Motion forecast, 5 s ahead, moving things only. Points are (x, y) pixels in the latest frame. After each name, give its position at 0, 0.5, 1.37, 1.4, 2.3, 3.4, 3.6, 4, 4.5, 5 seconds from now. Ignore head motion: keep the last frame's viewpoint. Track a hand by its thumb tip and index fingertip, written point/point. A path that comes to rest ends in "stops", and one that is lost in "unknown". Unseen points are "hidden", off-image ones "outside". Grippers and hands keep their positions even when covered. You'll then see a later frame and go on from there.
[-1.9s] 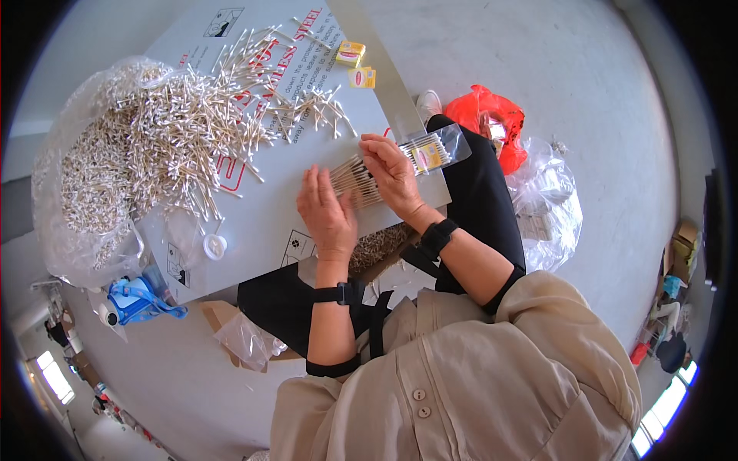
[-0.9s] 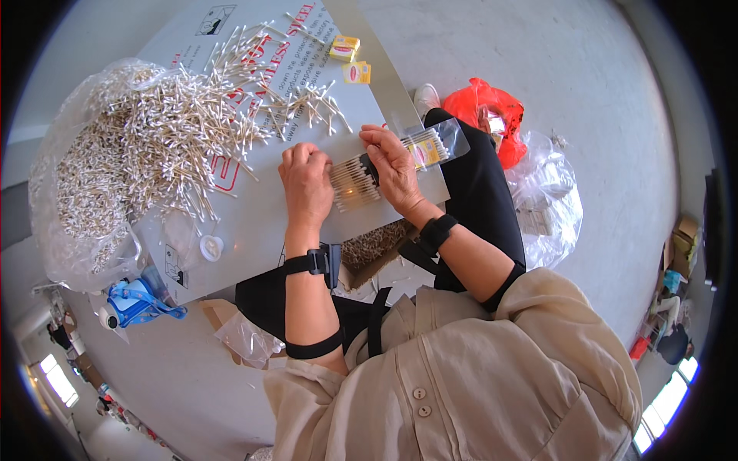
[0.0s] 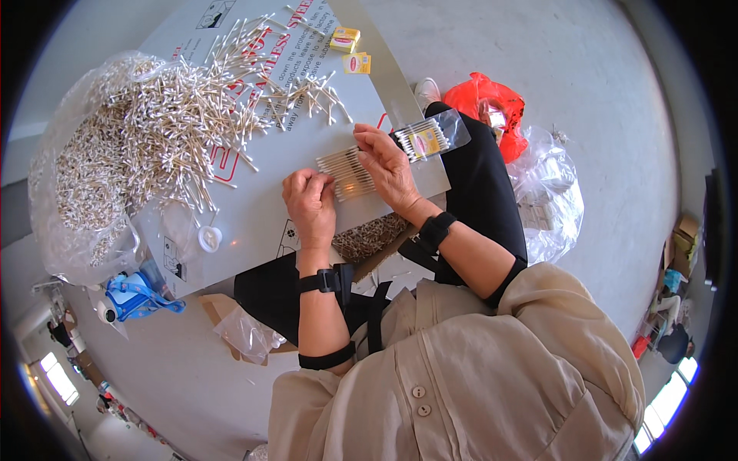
large bunch of cotton swabs: (345, 174) (346, 173) (348, 161) (348, 161) (348, 162) (356, 162) stops
left hand: (330, 185)/(328, 179) (326, 177)/(329, 173) (326, 155)/(306, 134) (326, 153)/(307, 133) (356, 185)/(316, 150) unknown
right hand: (361, 155)/(354, 136) (362, 153)/(354, 139) (359, 135)/(354, 116) (359, 132)/(354, 115) (385, 159)/(382, 145) (379, 173)/(377, 169) (377, 162)/(374, 158) (375, 163)/(373, 160) (373, 161)/(370, 156) (365, 146)/(364, 144)

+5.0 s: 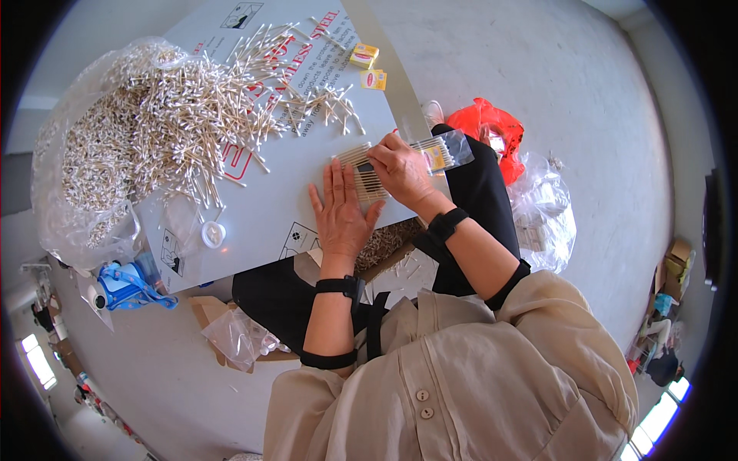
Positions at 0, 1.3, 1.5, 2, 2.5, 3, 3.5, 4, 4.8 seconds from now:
right hand: (374, 159)/(372, 157) (387, 202)/(376, 181) (383, 187)/(377, 174) (371, 160)/(376, 157) (385, 165)/(389, 164) (360, 147)/(364, 145) (383, 194)/(370, 163) (387, 198)/(382, 156) (375, 163)/(381, 159)

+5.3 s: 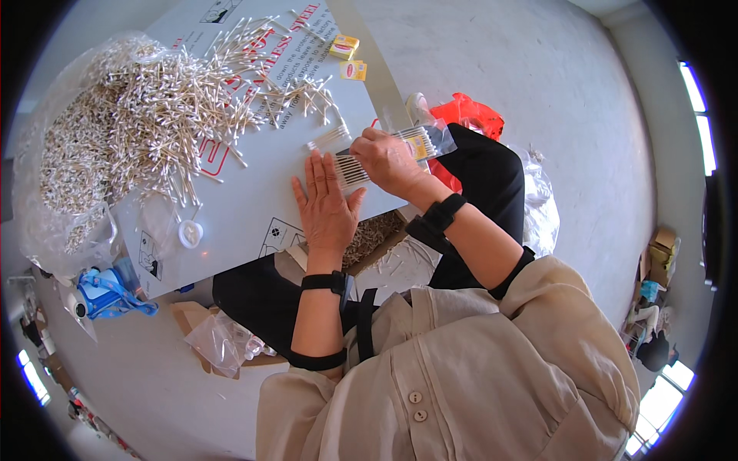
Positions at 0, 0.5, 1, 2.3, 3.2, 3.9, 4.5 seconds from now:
right hand: (357, 154)/(357, 152) (386, 176)/(386, 172) (343, 143)/(346, 140) (376, 183)/(376, 179) (372, 176)/(370, 164) (367, 172)/(365, 164) (342, 141)/(346, 140)

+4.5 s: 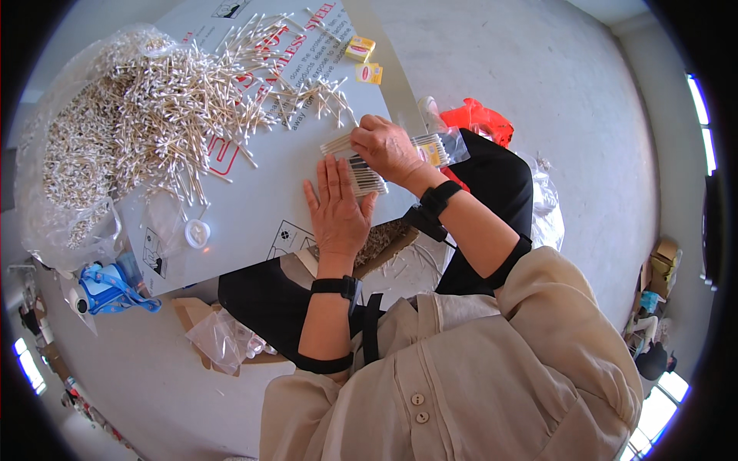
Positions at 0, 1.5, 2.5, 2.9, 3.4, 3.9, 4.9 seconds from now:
clear plastic packet with yellow label: (434, 149) (419, 155) (419, 156) (416, 155) hidden hidden (414, 155)
large bunch of cotton swabs: (366, 177) (373, 167) (386, 163) (380, 161) stops
left hand: (371, 192)/(340, 158) (384, 190)/(356, 154) (390, 185)/(377, 151) (382, 192)/(385, 183) (374, 193)/(375, 191) (377, 187)/(379, 183) (380, 181)/(381, 180)
right hand: (355, 145)/(359, 143) (411, 178)/(423, 130) (407, 181)/(417, 135) (414, 168)/(420, 132) unknown

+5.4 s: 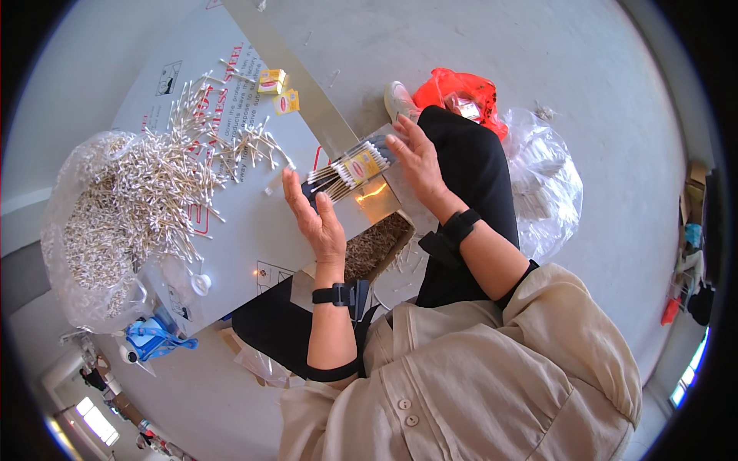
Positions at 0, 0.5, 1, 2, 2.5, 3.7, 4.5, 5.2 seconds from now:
clear plastic packet with yellow label: (364, 163) (363, 164) (364, 165) (364, 166) (379, 149) (375, 154) stops
large bunch of cotton swabs: (329, 182) (332, 181) (335, 182) (352, 172) hidden hidden hidden hidden
dark flat guide strip: (309, 191) (317, 182) (327, 173) (312, 187) (298, 202) (259, 241) stops
small bunch of cotton swabs: (274, 183) (274, 183) (274, 183) (274, 183) (283, 177) (290, 207) stops
left hand: (322, 191)/(291, 171) (322, 183)/(299, 164) (306, 184)/(289, 167) (325, 170)/(315, 145) (284, 185)/(275, 177) (301, 212)/(287, 208) (286, 220)/(269, 207) (288, 218)/(276, 212)
right hand: (386, 136)/(395, 114) (374, 148)/(371, 150) (373, 153)/(373, 157) (375, 140)/(369, 153) (336, 180)/(336, 172) (299, 185)/(303, 181) (286, 195)/(281, 191) (290, 189)/(289, 189)

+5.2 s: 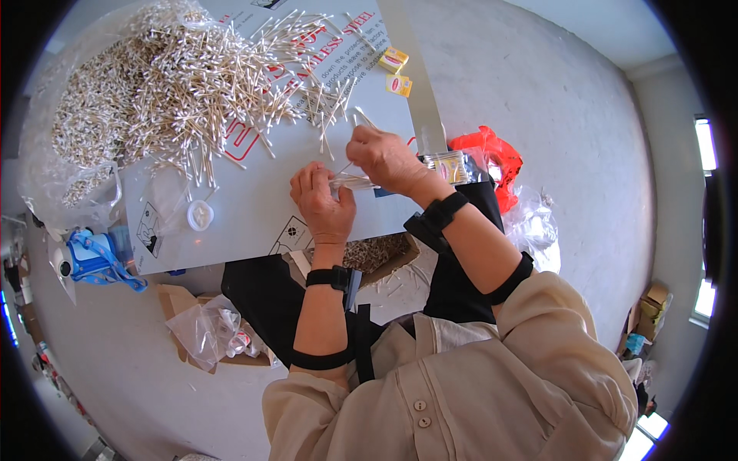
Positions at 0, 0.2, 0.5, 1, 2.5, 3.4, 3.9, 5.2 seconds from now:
small bunch of cotton swabs: (352, 182) (355, 182) (350, 181) (353, 176) (365, 181) (365, 186) stops
left hand: (338, 187)/(332, 176) (338, 187)/(331, 177) (336, 186)/(332, 172) (345, 183)/(334, 160) (372, 201)/(350, 165) (374, 201)/(349, 164) (375, 203)/(347, 168) (362, 197)/(347, 167)
right hand: (356, 161)/(358, 160) (377, 154)/(378, 154) (372, 173)/(370, 162) (362, 170)/(364, 168) (383, 133)/(388, 134) (380, 197)/(388, 195) (354, 147)/(359, 147) (330, 142)/(348, 146)

